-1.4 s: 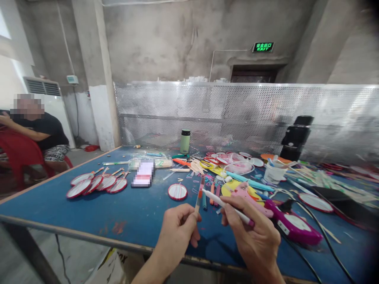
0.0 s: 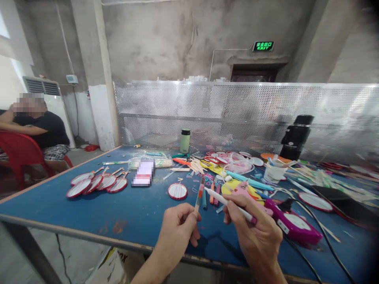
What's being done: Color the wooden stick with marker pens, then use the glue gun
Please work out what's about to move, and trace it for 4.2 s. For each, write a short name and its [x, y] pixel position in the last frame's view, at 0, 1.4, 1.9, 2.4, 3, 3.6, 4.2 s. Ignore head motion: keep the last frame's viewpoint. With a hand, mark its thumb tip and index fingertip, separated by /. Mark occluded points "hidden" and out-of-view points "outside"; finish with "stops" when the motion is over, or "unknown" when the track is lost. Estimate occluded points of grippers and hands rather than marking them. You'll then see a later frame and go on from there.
white marker with magenta end: hidden hidden hidden hidden [222, 187] [222, 188] [221, 196]
right hand: [231, 202]/[223, 199] [229, 203]/[222, 200] [227, 202]/[221, 197] [245, 191]/[241, 185] [232, 197]/[227, 199] [229, 195]/[225, 198] [225, 181]/[222, 185]

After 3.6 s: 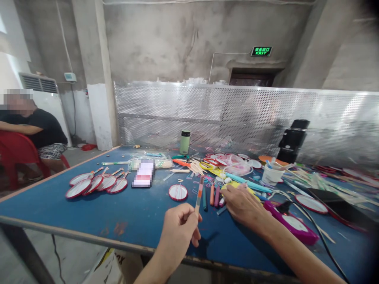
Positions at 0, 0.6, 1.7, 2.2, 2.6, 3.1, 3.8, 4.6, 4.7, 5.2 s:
white marker with magenta end: [225, 190] [226, 198] stops
orange marker: [212, 194] [212, 194] [217, 189] [248, 223] [229, 224] stops
right hand: [229, 197]/[224, 200] [225, 183]/[223, 187] [219, 186]/[218, 190] [240, 213]/[234, 207] [225, 214]/[222, 206] [223, 214]/[217, 209] [226, 212]/[221, 209] [222, 213]/[217, 211] [224, 213]/[220, 211] [224, 215]/[220, 212]

